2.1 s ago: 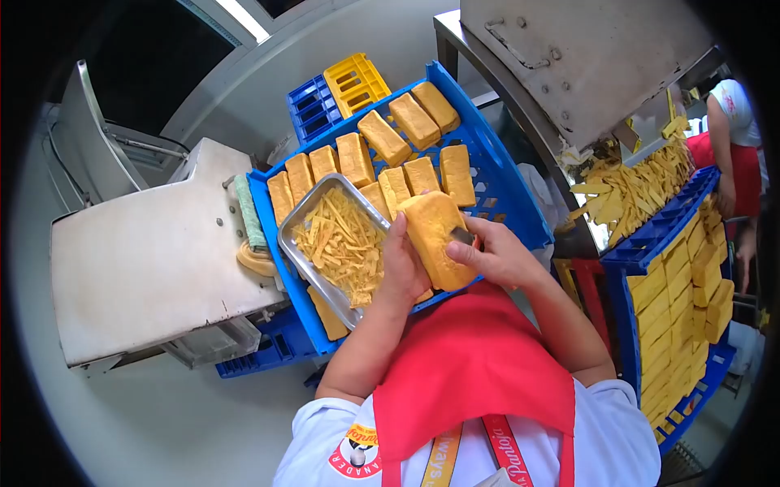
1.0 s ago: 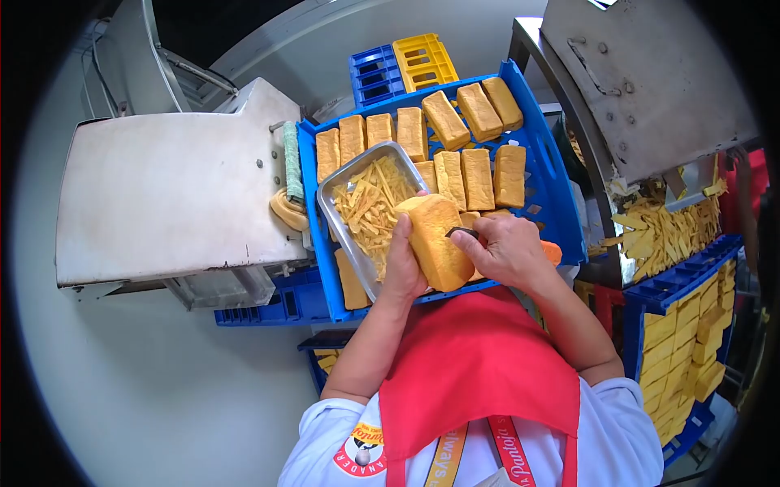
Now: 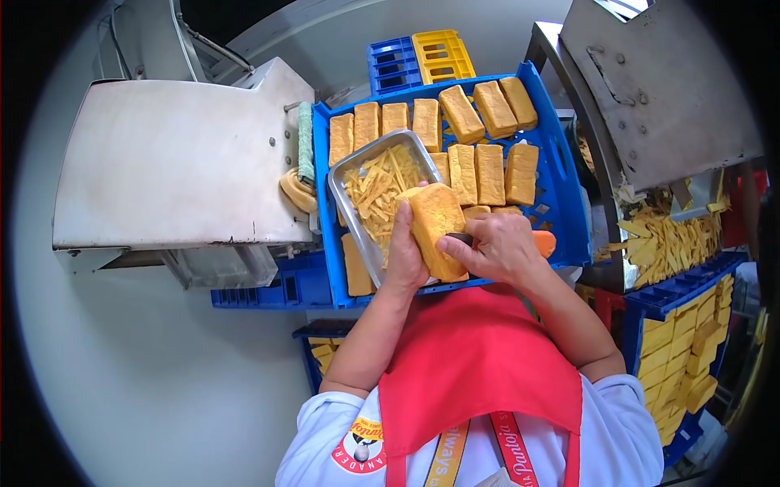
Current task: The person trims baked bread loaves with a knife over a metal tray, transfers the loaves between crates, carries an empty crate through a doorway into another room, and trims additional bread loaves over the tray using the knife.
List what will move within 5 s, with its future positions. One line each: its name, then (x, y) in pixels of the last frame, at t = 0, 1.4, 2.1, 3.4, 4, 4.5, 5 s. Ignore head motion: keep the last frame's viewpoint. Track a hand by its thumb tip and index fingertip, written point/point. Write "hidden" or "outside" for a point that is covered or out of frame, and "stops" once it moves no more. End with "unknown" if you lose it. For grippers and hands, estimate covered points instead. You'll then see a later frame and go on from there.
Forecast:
orange-handled knife: (506, 241) (492, 226) (564, 251) (452, 200) (438, 235) (442, 230) (449, 239)
golden bread loaf: (438, 231) (438, 218) (536, 237) (539, 227) stops
golden bread loaf: (462, 114) (462, 114) (461, 117) (401, 214) (378, 223) (387, 220) (367, 200)
left hand: (399, 201)/(429, 186) (420, 190)/(396, 186) (467, 110)/(459, 103) (382, 177)/(399, 188) (355, 192)/(372, 206) (364, 190)/(372, 197) (359, 205)/(332, 182)
right hand: (446, 244)/(477, 243) (460, 240)/(478, 206) (548, 236)/(552, 222) (419, 254)/(437, 199) (384, 264)/(416, 236) (386, 252)/(414, 227) (397, 261)/(422, 235)

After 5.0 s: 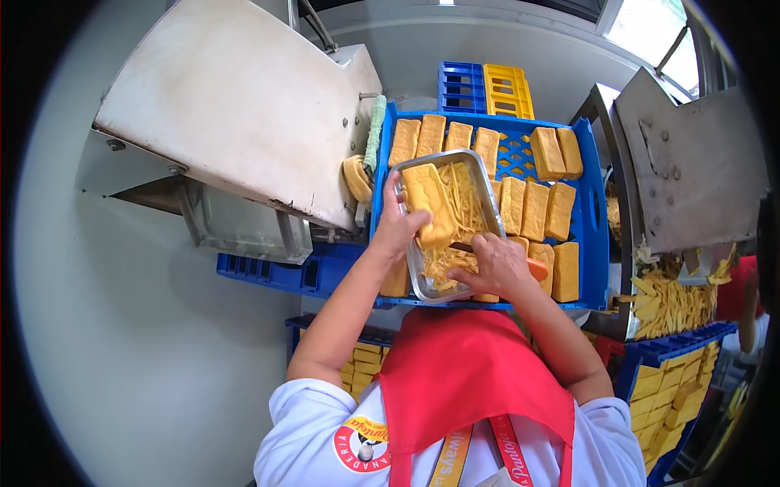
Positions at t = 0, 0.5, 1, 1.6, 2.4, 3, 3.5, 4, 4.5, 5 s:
orange-handled knife: (502, 259) (492, 244) (494, 258) (496, 249) (584, 282) (581, 273) (575, 295) (557, 231) (482, 261) (497, 278)
golden bread loaf: (429, 206) (440, 234) (449, 240) (418, 221) (512, 153) stops
golden bread loaf: (547, 153) (547, 153) (547, 153) (547, 153) (551, 155) (547, 158) (539, 161) (509, 193) (431, 215) (423, 209)
left hand: (426, 208)/(400, 179) (441, 245)/(433, 214) (442, 245)/(444, 217) (400, 213)/(435, 211) (562, 153)/(546, 140) (548, 155)/(541, 136) (560, 163)/(532, 137) (502, 172)/(514, 180) (419, 222)/(429, 199) (426, 224)/(391, 196)
right hand: (452, 268)/(476, 251) (453, 273)/(487, 247) (456, 248)/(474, 270) (477, 262)/(497, 255) (573, 284)/(580, 290) (571, 268)/(576, 281) (565, 291)/(567, 302) (553, 228)/(555, 243) (467, 225)/(466, 237) (475, 224)/(475, 262)

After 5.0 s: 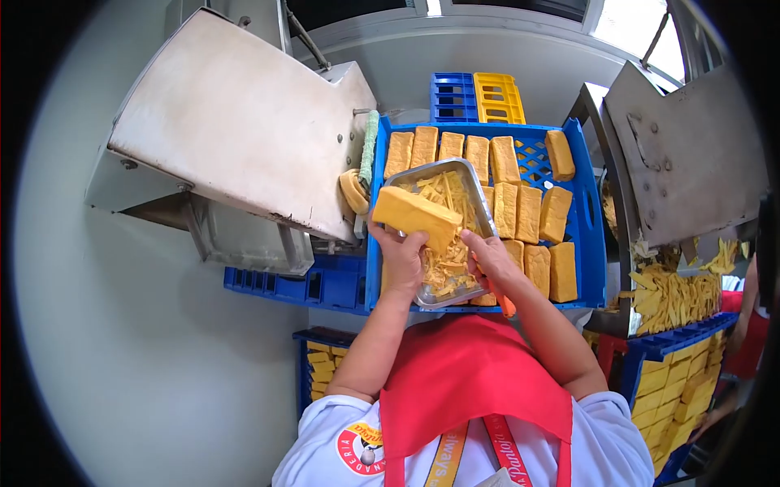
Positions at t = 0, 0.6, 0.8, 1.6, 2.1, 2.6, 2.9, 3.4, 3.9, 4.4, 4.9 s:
orange-handled knife: (490, 280) (488, 250) (493, 265) (477, 238) (486, 238) (491, 236) (492, 243) (486, 254) (486, 243) (476, 251) (500, 250)
golden bread loaf: (417, 218) (439, 246) (436, 238) (423, 243) (430, 257) (433, 257) (432, 257) (431, 243) (422, 226) (442, 244) (439, 245)
left hand: (418, 231)/(385, 207) (436, 254)/(421, 204) (435, 244)/(419, 201) (415, 216)/(436, 220) (434, 227)/(441, 234) (443, 228)/(449, 238) (442, 228)/(446, 237) (427, 217)/(445, 227) (427, 251)/(414, 208) (447, 262)/(439, 226) (434, 254)/(434, 226)
right hand: (465, 229)/(468, 266) (463, 210)/(469, 235) (461, 232)/(464, 257) (449, 284)/(474, 239) (456, 288)/(473, 243) (449, 279)/(472, 245) (452, 284)/(475, 254) (436, 278)/(467, 256) (463, 270)/(489, 246) (441, 281)/(473, 255) (459, 242)/(478, 248)

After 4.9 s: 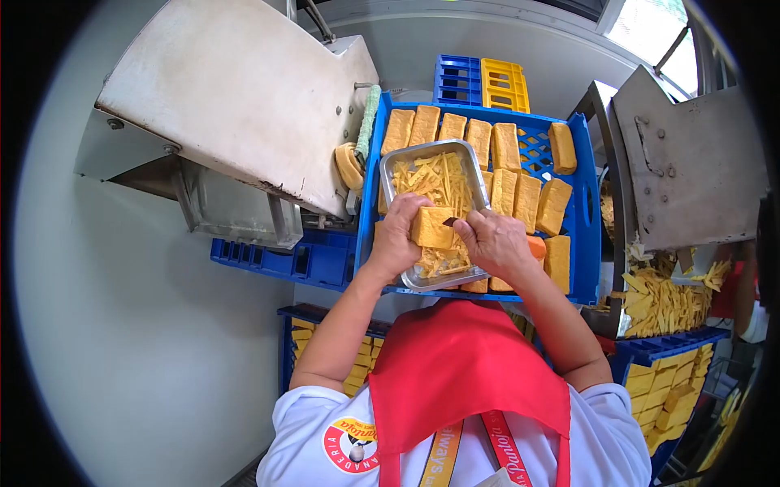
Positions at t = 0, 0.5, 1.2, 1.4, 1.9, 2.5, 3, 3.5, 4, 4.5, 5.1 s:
orange-handled knife: (497, 236) (478, 235) (552, 292) (562, 295) (563, 237) (474, 240) (481, 274) (470, 234) (497, 244) (482, 231) (559, 182)
golden bread loaf: (434, 226) (431, 222) (533, 147) stops
golden bread loaf: (562, 147) (562, 147) (562, 147) (564, 150) (553, 187) (443, 214) (426, 213) (415, 214) (430, 225) (427, 216) (544, 166)
left hand: (428, 235)/(431, 206) (418, 230)/(429, 202) (544, 157)/(552, 159) (567, 155)/(577, 156) (551, 202)/(563, 171) (452, 237)/(445, 200) (433, 235)/(422, 202) (393, 203)/(409, 200) (419, 207)/(431, 204) (406, 200)/(421, 201) (425, 216)/(401, 190)
right hand: (456, 224)/(474, 232) (453, 236)/(469, 250) (564, 284)/(571, 292) (582, 281)/(579, 290) (595, 228)/(587, 244) (473, 221)/(473, 241) (451, 227)/(456, 263) (466, 227)/(465, 238) (461, 232)/(478, 244) (462, 239)/(484, 240) (549, 179)/(561, 183)

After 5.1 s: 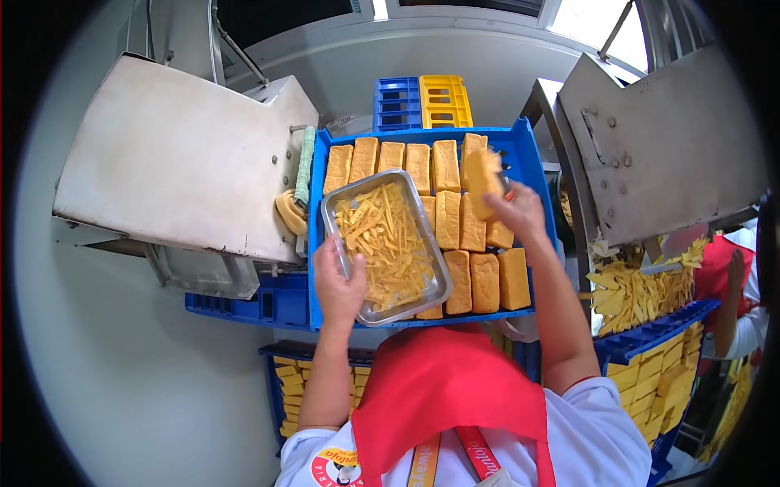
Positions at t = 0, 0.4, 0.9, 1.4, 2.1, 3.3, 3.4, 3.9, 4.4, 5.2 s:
orange-handled knife: (508, 192) (537, 145) (500, 207) (341, 302) (445, 256) stops
metal tray of trimmings: (385, 247) (385, 247) (392, 244) (329, 282) (269, 333) (377, 281) (411, 240) (469, 206) (440, 236) (439, 236)
golden bread loaf: (484, 183) (515, 143) (500, 165) stops
dark blue lattice crate: (250, 303) (250, 303) (250, 303) (250, 303) (250, 303) (250, 303) (250, 303) (252, 319) (255, 321) (287, 436)
left hand: (362, 257)/(335, 235) (341, 276)/(323, 267) (353, 273)/(342, 271) (281, 359)/(269, 353) (260, 376)/(259, 379) (339, 416)/(337, 409) (313, 391)/(314, 388) (245, 298)/(248, 295) (255, 288)/(252, 308) (257, 478)/(262, 477)
right hand: (488, 197)/(504, 197) (515, 149)/(535, 152) (464, 179)/(470, 181) (287, 356)/(256, 318) (292, 359)/(280, 351) (394, 294)/(393, 284) (440, 266)/(436, 256) (497, 234)/(496, 231) (409, 220)/(414, 202) (345, 355)/(342, 330)

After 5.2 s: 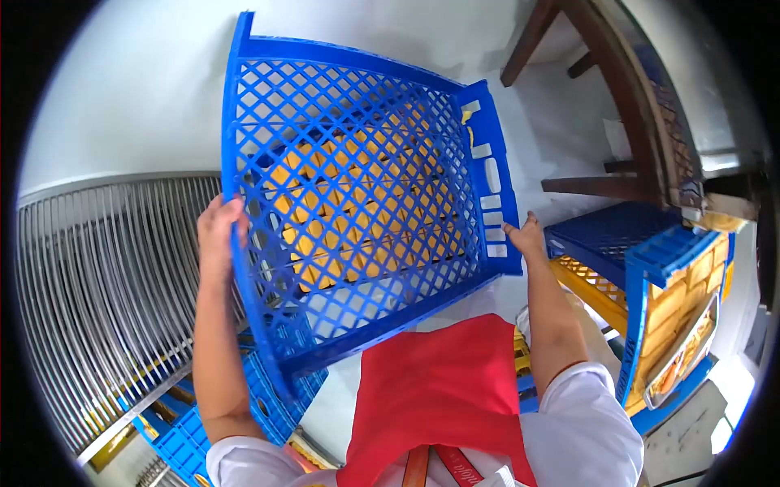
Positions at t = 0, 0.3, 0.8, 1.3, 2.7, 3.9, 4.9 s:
metal tray of trimmings: (682, 351) (682, 351) hidden hidden (669, 340) (694, 43) (702, 65)
dark blue lattice crate: (366, 201) (351, 196) (346, 196) (355, 193) (441, 244) stops
left hand: (237, 199)/(243, 203) (232, 223)/(237, 226) (240, 234)/(240, 240) (255, 240)/(242, 237) (733, 258)/(750, 234) (675, 35)/(645, 8) (677, 47)/(661, 40)
right hand: (506, 227)/(533, 211) (496, 209)/(515, 193) (478, 195)/(486, 197) (464, 188)/(474, 191) (669, 383)/(661, 384) (710, 359)/(704, 342) (650, 398)/(641, 394)

